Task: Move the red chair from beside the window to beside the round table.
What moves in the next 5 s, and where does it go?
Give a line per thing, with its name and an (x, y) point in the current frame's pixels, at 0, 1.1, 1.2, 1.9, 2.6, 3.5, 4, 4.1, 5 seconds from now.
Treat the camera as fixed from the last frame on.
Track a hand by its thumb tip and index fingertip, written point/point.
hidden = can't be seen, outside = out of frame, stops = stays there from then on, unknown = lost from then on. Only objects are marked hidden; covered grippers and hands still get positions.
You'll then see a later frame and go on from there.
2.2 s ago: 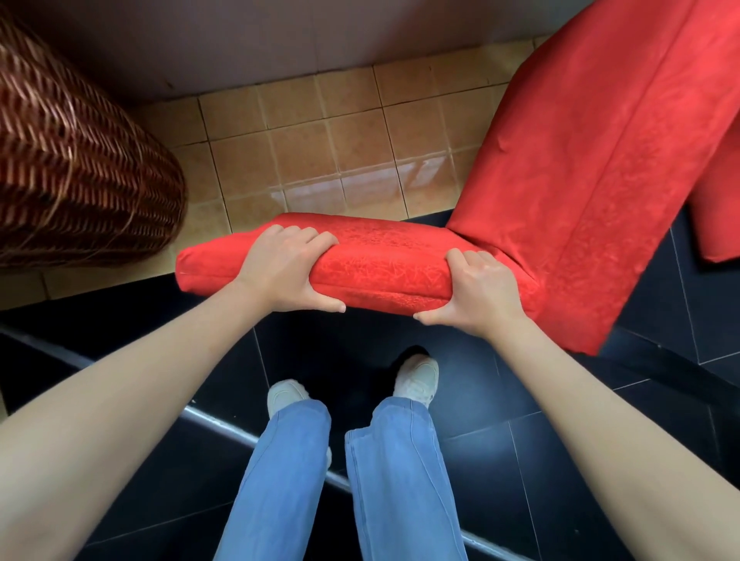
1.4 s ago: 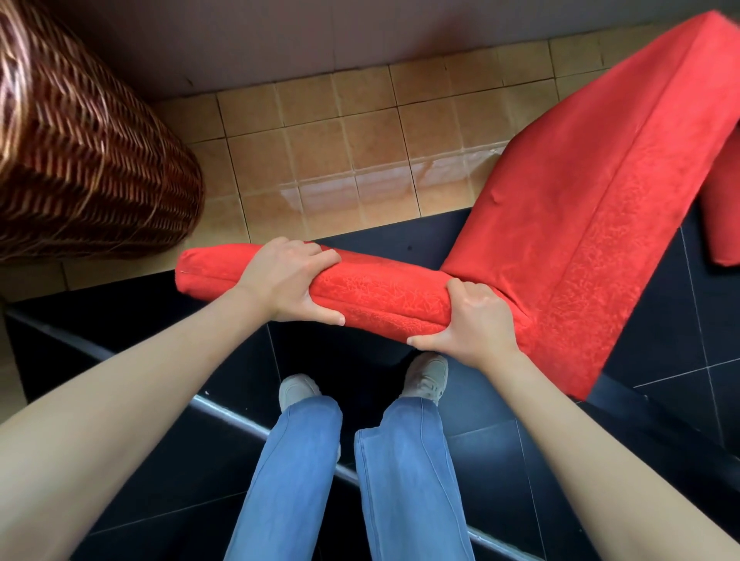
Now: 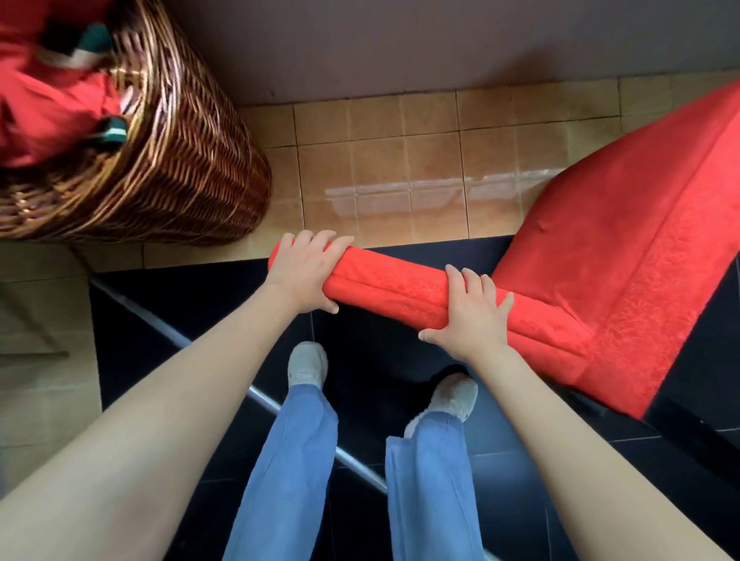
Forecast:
red covered chair: (555, 301) (556, 306) (563, 300) (593, 278) outside outside outside outside outside
left hand: (339, 311)/(349, 235) (343, 304)/(348, 252) (344, 302)/(348, 251) (327, 286)/(340, 233) (484, 267)/outside unknown
right hand: (417, 329)/(452, 262) (390, 315)/(418, 277) (392, 312)/(422, 277) (419, 299)/(450, 261) (644, 359)/outside outside unknown

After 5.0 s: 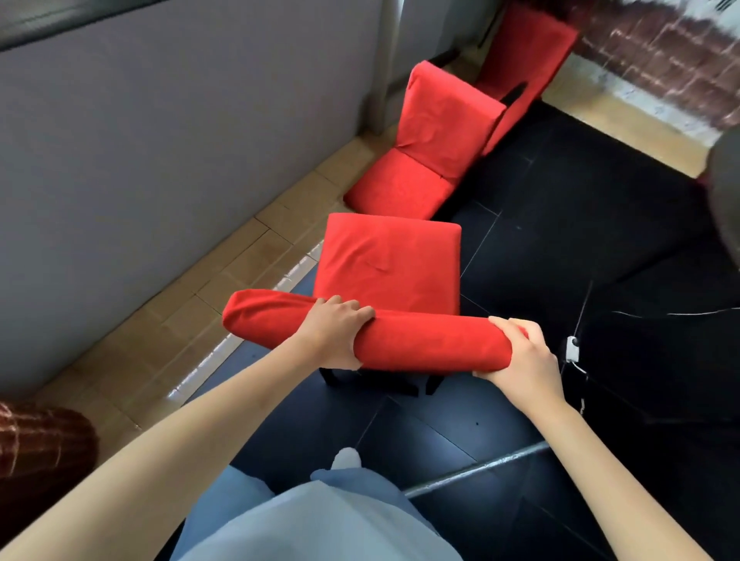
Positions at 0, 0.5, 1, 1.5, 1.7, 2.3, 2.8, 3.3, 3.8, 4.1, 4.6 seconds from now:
red covered chair: (384, 298) (393, 320) (392, 329) (336, 368) (301, 387) (198, 468) (187, 497) (227, 363) stops
left hand: (361, 365)/(365, 322) (354, 373)/(367, 333) (342, 372)/(352, 342) (268, 404)/(285, 378) (228, 442)/(246, 402) outside/(115, 497) outside/(127, 488) (289, 475)/(286, 434) (524, 430)/(513, 390) (550, 394)/(536, 363) (516, 250)/(507, 241)
right hand: (472, 376)/(487, 321) (462, 411)/(474, 367) (466, 420)/(469, 379) (403, 473)/(409, 418) (359, 506)/(380, 433) outside/(286, 508) outside/(285, 532) (417, 550)/(422, 520) (590, 491)/(591, 460) (613, 451)/(610, 427) (583, 281)/(582, 273)

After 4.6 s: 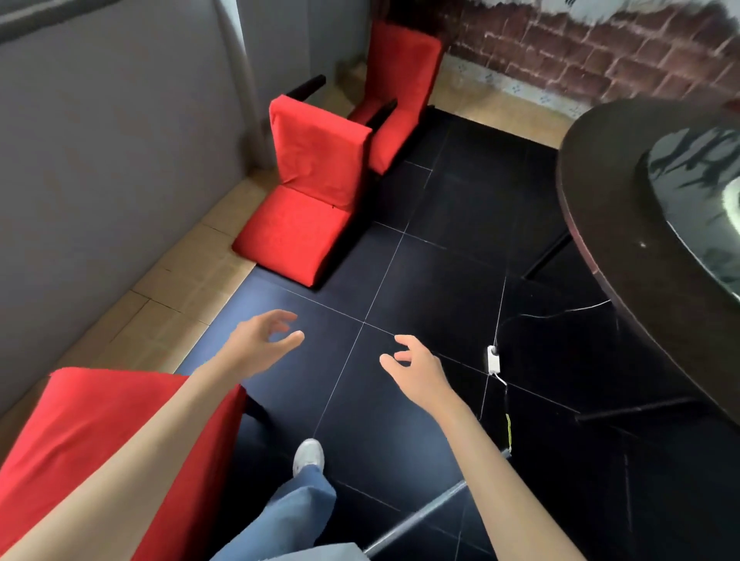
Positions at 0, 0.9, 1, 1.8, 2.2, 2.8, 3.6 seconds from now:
left hand: (301, 332)/(299, 318) (354, 159)/(346, 159) (347, 157)/(337, 157) (320, 181)/(304, 186) (330, 220)/(315, 226) (327, 247)/(315, 261) (319, 246)/(321, 270)
right hand: (382, 353)/(393, 334) (411, 145)/(412, 146) (399, 139)/(399, 139) (341, 162)/(340, 161) (342, 204)/(341, 197) (334, 225)/(346, 214) (334, 223)/(355, 217)

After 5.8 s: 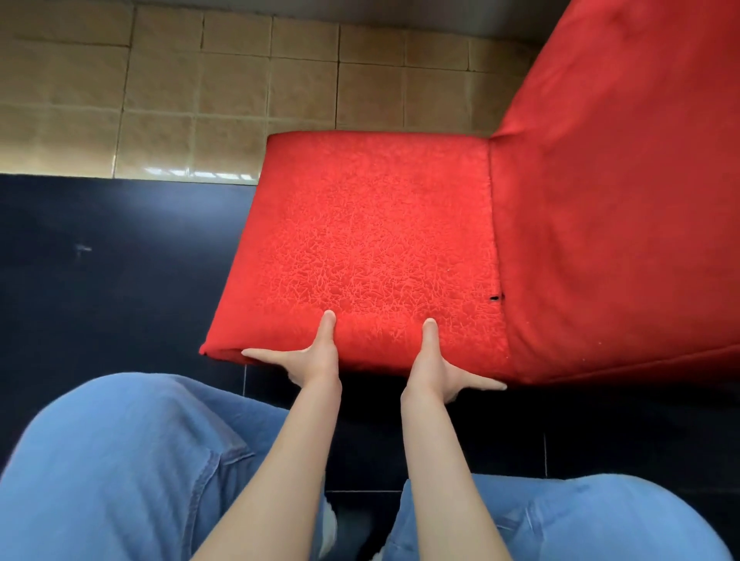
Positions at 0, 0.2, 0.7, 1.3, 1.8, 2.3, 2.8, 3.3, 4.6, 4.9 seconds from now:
red covered chair: (509, 249) (503, 263) (492, 286) (474, 285) (481, 257) (490, 232) (489, 181) (472, 158) (446, 130) (440, 135)
left hand: (333, 318)/(277, 354) (311, 327)/(217, 384) (274, 348)/(152, 413) (214, 335)/(57, 408) (210, 281)/(32, 356) (212, 229)/(23, 297) (183, 151)/(1, 185) (158, 115)/outside (2, 217)/(10, 128) outside/(11, 129)
right hand: (431, 318)/(497, 394) (421, 333)/(499, 415) (399, 354)/(500, 451) (356, 350)/(481, 468) (361, 304)/(507, 413) (369, 234)/(524, 326) (342, 159)/(502, 213) (321, 121)/(483, 172) (122, 228)/(193, 107) (151, 239)/(192, 114)

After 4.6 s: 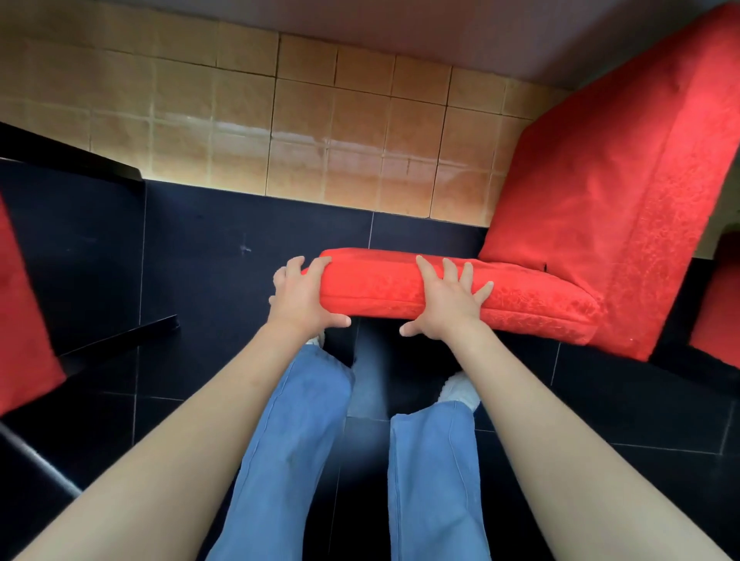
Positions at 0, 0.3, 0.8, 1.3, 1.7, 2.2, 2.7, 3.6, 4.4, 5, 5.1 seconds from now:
red covered chair: (549, 260) (536, 259) (537, 266) (539, 269) (516, 271) (481, 301) (547, 358) outside outside hidden hidden
left hand: (350, 320)/(327, 257) (339, 324)/(327, 258) (332, 324)/(326, 255) (332, 312)/(335, 259) (289, 307)/(290, 255) (196, 319)/(205, 277) (178, 339)/(183, 287) outside unknown
right hand: (399, 328)/(421, 252) (402, 326)/(417, 252) (399, 325)/(416, 264) (410, 316)/(426, 273) (368, 311)/(393, 272) (320, 317)/(331, 294) (353, 358)/(377, 327) outside outside unknown

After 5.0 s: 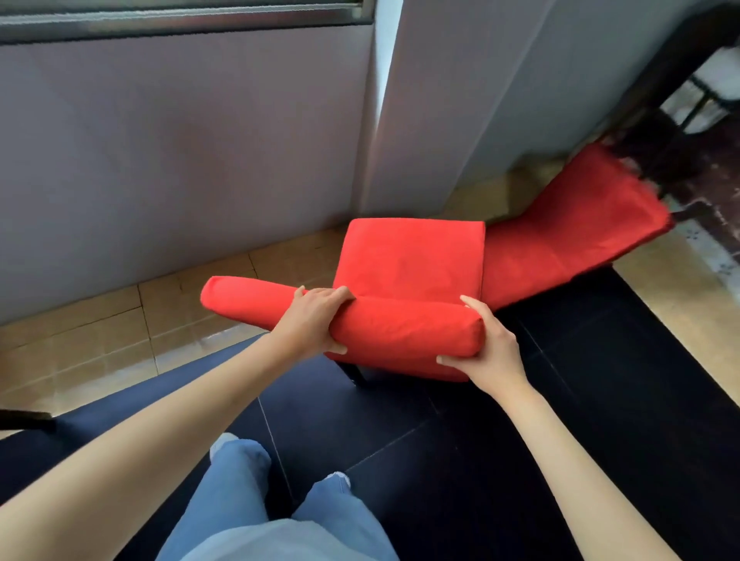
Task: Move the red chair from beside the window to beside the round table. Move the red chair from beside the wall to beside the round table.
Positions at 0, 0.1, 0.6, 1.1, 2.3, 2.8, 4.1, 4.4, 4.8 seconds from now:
red covered chair: (395, 298) (403, 300) (421, 308) (414, 328) (283, 354) (285, 365) (324, 371) stops
left hand: (344, 354)/(350, 302) (347, 358)/(362, 301) (367, 343)/(380, 312) (368, 346)/(393, 327) (161, 400)/(196, 355) (161, 400)/(198, 357) (472, 422)/(468, 389) (530, 412)/(518, 388) (577, 324)/(565, 313)
right hand: (434, 362)/(459, 295) (448, 364)/(478, 296) (502, 387)/(516, 345) (476, 444)/(500, 407) (245, 504)/(295, 456) (228, 526)/(283, 480) (536, 528)/(549, 513) (604, 500)/(609, 488) (663, 392)/(662, 387)

